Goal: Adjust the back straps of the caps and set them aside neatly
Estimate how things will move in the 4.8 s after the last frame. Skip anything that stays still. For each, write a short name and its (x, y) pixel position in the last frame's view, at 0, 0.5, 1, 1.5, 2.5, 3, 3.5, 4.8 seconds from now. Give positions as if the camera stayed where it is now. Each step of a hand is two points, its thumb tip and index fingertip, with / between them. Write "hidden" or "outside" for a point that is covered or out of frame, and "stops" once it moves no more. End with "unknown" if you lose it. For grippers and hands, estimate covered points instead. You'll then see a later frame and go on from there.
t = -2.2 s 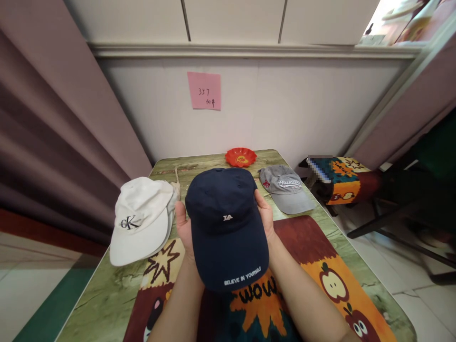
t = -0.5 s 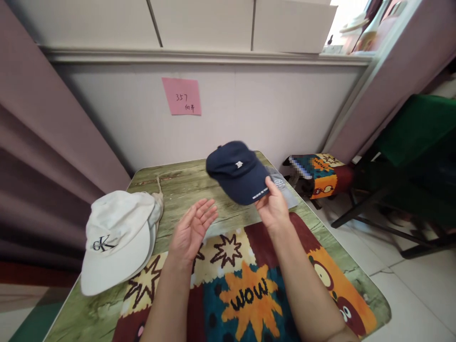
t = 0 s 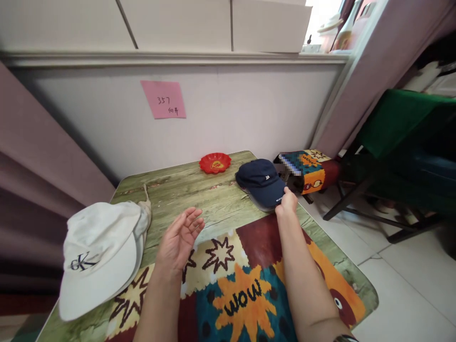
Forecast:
navy blue baseball cap: (261, 182) (261, 183) (255, 181) (255, 186) (253, 189) stops
white CK logo cap: (99, 256) (99, 256) (99, 256) (99, 256) (91, 256) (156, 212) (195, 229) (206, 231)
left hand: (188, 216)/(192, 210) (185, 217)/(190, 210) (177, 218)/(183, 211) (140, 223)/(140, 220) (90, 257)/(19, 295) (109, 233)/(107, 233) (150, 222)/(182, 209) (167, 215)/(195, 201)
right hand: (284, 187)/(287, 187) (284, 185)/(289, 181) (260, 185)/(275, 174) (259, 198)/(277, 186) (203, 220)/(206, 214) (198, 216)/(196, 217) (220, 216)/(209, 204) (228, 198)/(213, 196)

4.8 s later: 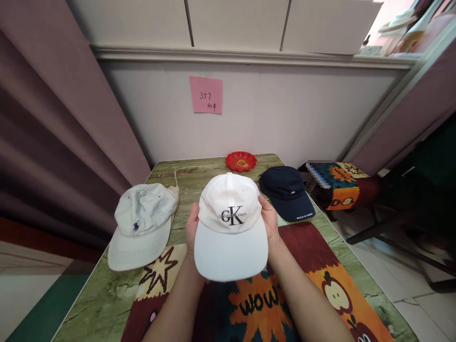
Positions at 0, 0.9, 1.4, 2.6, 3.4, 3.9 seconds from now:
white CK logo cap: (230, 223) (230, 217) (233, 209) (234, 217) stops
left hand: (200, 201)/(225, 193) (207, 205)/(215, 201) (202, 204)/(200, 196) (235, 224)/(226, 206) (224, 209)/(229, 198) (222, 211)/(224, 202)
right hand: (256, 196)/(241, 191) (259, 193)/(246, 190) (262, 195)/(265, 189) (249, 205)/(244, 201) (240, 205)/(239, 207) (243, 205)/(240, 208)

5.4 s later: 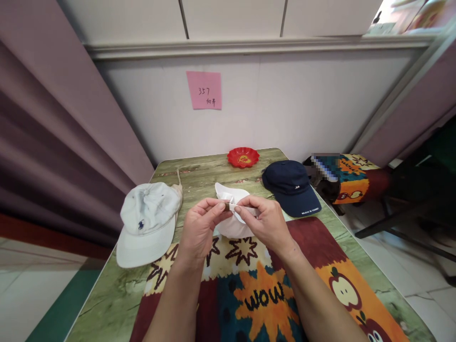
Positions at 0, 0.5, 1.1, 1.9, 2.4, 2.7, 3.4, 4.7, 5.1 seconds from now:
left hand: (227, 204)/(225, 206) (232, 205)/(229, 208) (222, 203)/(219, 205) (233, 208)/(230, 208) (228, 205)/(225, 206) (232, 206)/(228, 207) (231, 208)/(228, 199) (218, 213)/(218, 214) (219, 214)/(218, 216)
right hand: (237, 208)/(236, 212) (237, 209)/(236, 213) (244, 211)/(240, 210) (241, 209)/(239, 213) (246, 207)/(242, 210) (246, 207)/(243, 212) (236, 212)/(234, 212) (248, 205)/(250, 212) (246, 205)/(254, 218)

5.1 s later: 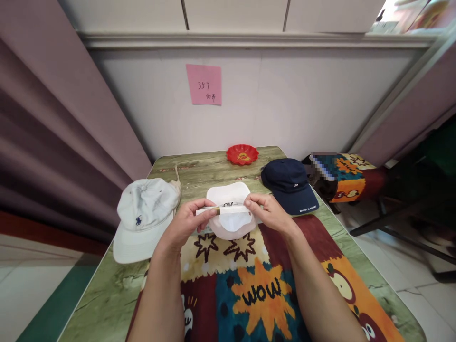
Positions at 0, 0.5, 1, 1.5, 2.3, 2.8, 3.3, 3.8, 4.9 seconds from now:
white CK logo cap: (231, 210) (230, 211) (230, 211) (231, 211) (225, 221) (223, 213) (233, 206) (230, 210) (236, 223)
left hand: (218, 210)/(217, 213) (217, 209)/(215, 212) (210, 208)/(211, 203) (198, 215)/(211, 198) (198, 191)/(213, 181) (201, 193)/(223, 182) (198, 191)/(227, 180) (186, 200)/(226, 182) (200, 193)/(225, 179)
right hand: (245, 202)/(252, 214) (245, 203)/(252, 215) (252, 227)/(246, 207) (267, 212)/(250, 197) (250, 192)/(245, 188) (256, 184)/(243, 179) (255, 186)/(236, 185) (252, 187)/(231, 187) (282, 185)/(249, 183)

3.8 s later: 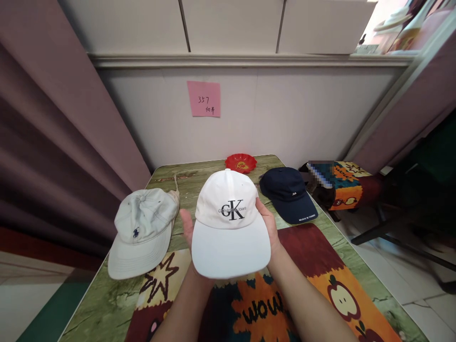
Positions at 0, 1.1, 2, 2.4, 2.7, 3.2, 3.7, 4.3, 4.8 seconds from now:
white CK logo cap: (230, 220) (236, 234) (225, 231) (230, 231) (233, 230) (238, 236) (240, 233) (243, 222) (242, 234)
left hand: (186, 211)/(226, 193) (201, 204)/(224, 190) (191, 205)/(213, 191) (198, 201)/(220, 190) (200, 201)/(221, 188) (182, 209)/(214, 196) (190, 208)/(218, 198) (210, 204)/(224, 198) (200, 223)/(204, 214)
right hand: (252, 197)/(231, 197) (281, 195)/(248, 193) (253, 196)/(245, 194) (254, 197)/(247, 194) (257, 196)/(249, 194) (265, 202)/(256, 201) (270, 199)/(258, 198) (272, 189)/(259, 187) (273, 201)/(267, 193)

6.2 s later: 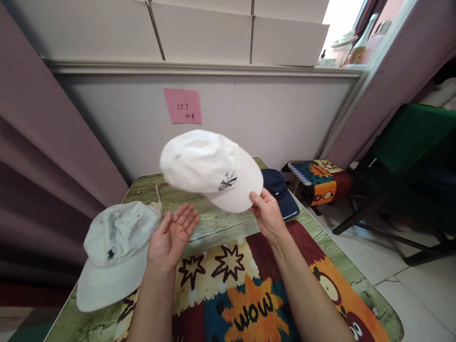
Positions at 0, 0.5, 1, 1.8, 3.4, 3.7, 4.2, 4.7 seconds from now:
white CK logo cap: (211, 171) (267, 177) (272, 187) (265, 184) stops
pale blue Polo cap: (117, 252) (117, 252) (117, 252) (117, 252) (146, 220) (216, 221) (235, 232) (226, 241)
left hand: (172, 212)/(184, 204) (179, 216)/(186, 209) (180, 217)/(186, 210) (177, 217)/(181, 210) (122, 222)/(114, 226) (190, 213)/(188, 216) (195, 209)/(217, 217) (186, 220)/(204, 207)
right hand: (251, 193)/(250, 185) (285, 190)/(286, 189) (298, 200)/(302, 196) (285, 200)/(293, 196) (230, 207)/(229, 201) (235, 206)/(223, 202) (262, 195)/(238, 191) (249, 200)/(227, 198)

